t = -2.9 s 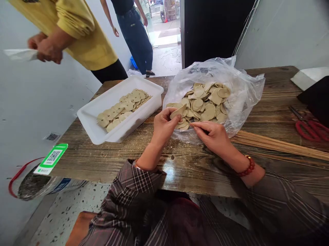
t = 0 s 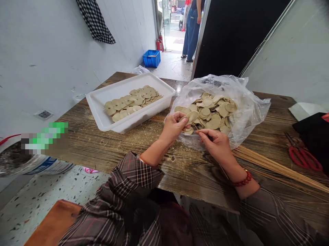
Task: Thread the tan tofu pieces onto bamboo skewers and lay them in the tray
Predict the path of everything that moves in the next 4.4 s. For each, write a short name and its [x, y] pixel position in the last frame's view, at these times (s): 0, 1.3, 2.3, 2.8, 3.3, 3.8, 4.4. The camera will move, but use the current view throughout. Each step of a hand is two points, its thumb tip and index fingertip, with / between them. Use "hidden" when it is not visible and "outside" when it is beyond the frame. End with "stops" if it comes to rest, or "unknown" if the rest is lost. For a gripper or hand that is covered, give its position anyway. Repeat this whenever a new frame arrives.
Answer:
bamboo skewer: [199, 132] [195, 132] [212, 129] [212, 130] [211, 130] [208, 130] [207, 130]
tan tofu slice: [191, 117] [188, 119] [207, 117] [207, 117] [207, 118] [203, 120] [204, 120]
left hand: [191, 119]/[189, 120] [192, 115]/[190, 115] [190, 113]/[189, 113] [181, 117]/[180, 114] [183, 118]/[184, 117] [181, 112]/[180, 111] [182, 119]/[184, 114]
right hand: [200, 134]/[196, 134] [195, 132]/[190, 134] [210, 124]/[206, 127] [210, 123]/[206, 127] [209, 124]/[204, 127] [205, 126]/[201, 129] [206, 126]/[202, 129]

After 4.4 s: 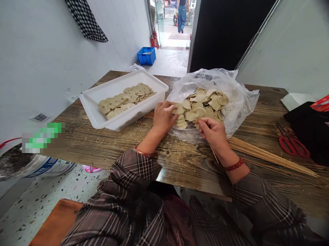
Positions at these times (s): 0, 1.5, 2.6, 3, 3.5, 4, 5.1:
bamboo skewer: [199, 124] [191, 128] [191, 128] [192, 129] [192, 127] [192, 128] [189, 126]
tan tofu slice: [196, 114] [187, 122] [187, 123] [187, 123] [188, 122] [187, 122] [182, 118]
left hand: [176, 114]/[178, 110] [171, 105]/[172, 103] [173, 106]/[173, 105] [174, 107]/[172, 105] [177, 109]/[175, 108] [177, 109]/[174, 109] [179, 106]/[179, 105]
right hand: [198, 120]/[195, 123] [191, 128]/[189, 131] [191, 129]/[189, 130] [191, 129]/[189, 129] [191, 129]/[189, 129] [191, 128]/[189, 131] [188, 129]/[186, 129]

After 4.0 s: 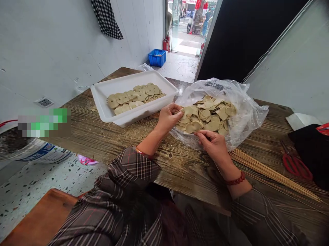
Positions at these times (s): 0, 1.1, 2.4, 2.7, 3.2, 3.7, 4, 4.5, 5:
bamboo skewer: [197, 133] [195, 131] [198, 132] [212, 126] [212, 125] [208, 128] [207, 129] [208, 128] [199, 133]
tan tofu slice: [194, 127] [190, 122] [195, 126] [210, 117] [210, 118] [204, 120] [204, 122] [205, 121] [195, 127]
tan tofu slice: [189, 111] [185, 110] [187, 115] [208, 107] [207, 108] [201, 110] [200, 112] [200, 111] [189, 119]
tan tofu slice: hidden hidden hidden [184, 113] [184, 113] [182, 115] [180, 115] [179, 112] [177, 107]
left hand: [186, 113]/[182, 113] [189, 111]/[188, 109] [195, 115]/[196, 115] [182, 106]/[183, 108] [183, 121]/[184, 120] [183, 121]/[183, 123] [182, 124]/[181, 126] [176, 108]/[178, 112] [180, 110]/[178, 106]
right hand: [197, 133]/[194, 136] [195, 134]/[191, 134] [198, 131]/[196, 138] [213, 124]/[207, 126] [212, 124]/[206, 126] [208, 126]/[202, 128] [207, 129]/[204, 133] [207, 128]/[204, 130] [199, 134]/[197, 136]

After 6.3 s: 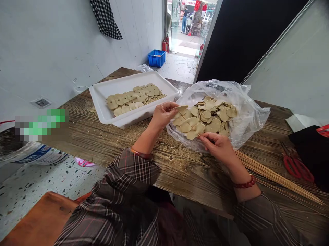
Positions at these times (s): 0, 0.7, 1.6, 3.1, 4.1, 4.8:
tan tofu slice: [196, 131] [196, 131] [196, 130] [194, 130] [192, 128] [195, 124]
tan tofu slice: [189, 125] [189, 124] [189, 123] [188, 122] [186, 120] [191, 115]
left hand: [182, 110]/[180, 109] [179, 110]/[178, 107] [181, 111]/[181, 108] [183, 110]/[184, 110] [184, 111]/[182, 112] [192, 112]/[197, 111]

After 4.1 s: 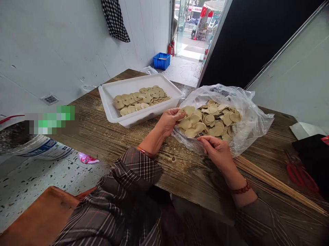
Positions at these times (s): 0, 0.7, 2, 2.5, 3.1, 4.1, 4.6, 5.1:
bamboo skewer: [199, 137] [203, 134] [199, 134] [196, 136] [197, 135] [204, 133] [220, 127] [226, 125]
tan tofu slice: [195, 131] [199, 126] [193, 123] [192, 127] [194, 127] [202, 126] [220, 121] [227, 119]
tan tofu slice: [190, 122] [195, 117] [192, 115] [190, 117] [192, 120] [198, 118] [219, 112] [227, 110]
tan tofu slice: [187, 112] [190, 109] [186, 107] [183, 110] [188, 112] [196, 111] [218, 103] [227, 99]
left hand: [189, 113]/[187, 113] [197, 114]/[201, 114] [189, 107]/[195, 107] [186, 109]/[191, 104] [193, 111]/[196, 110] [203, 122]/[202, 120] [194, 116]/[193, 113] [181, 121]/[182, 118]
right hand: [201, 139]/[196, 140] [204, 136]/[198, 138] [201, 138]/[196, 139] [198, 139]/[193, 141] [199, 138]/[194, 141] [204, 135]/[199, 137] [222, 129]/[215, 129] [228, 127]/[222, 126]

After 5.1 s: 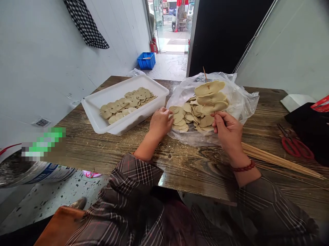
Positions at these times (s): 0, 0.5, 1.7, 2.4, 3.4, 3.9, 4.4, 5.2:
bamboo skewer: [213, 114] [210, 116] [194, 130] stops
tan tofu slice: [213, 107] [209, 110] [192, 126] stops
tan tofu slice: [211, 99] [207, 101] [186, 120] stops
tan tofu slice: [209, 88] [204, 92] [181, 114] stops
tan tofu slice: [175, 109] [175, 109] [162, 100] [166, 101] [169, 104] [166, 104] [166, 104] [170, 105]
left hand: [172, 119]/[173, 115] [169, 114]/[169, 109] [163, 101]/[161, 101] [167, 104]/[164, 103] [171, 107]/[170, 107] [165, 104]/[164, 103] [165, 105]/[164, 105] [170, 107]/[169, 105]
right hand: [216, 115]/[210, 115] [212, 117]/[207, 117] [195, 131]/[193, 132] stops

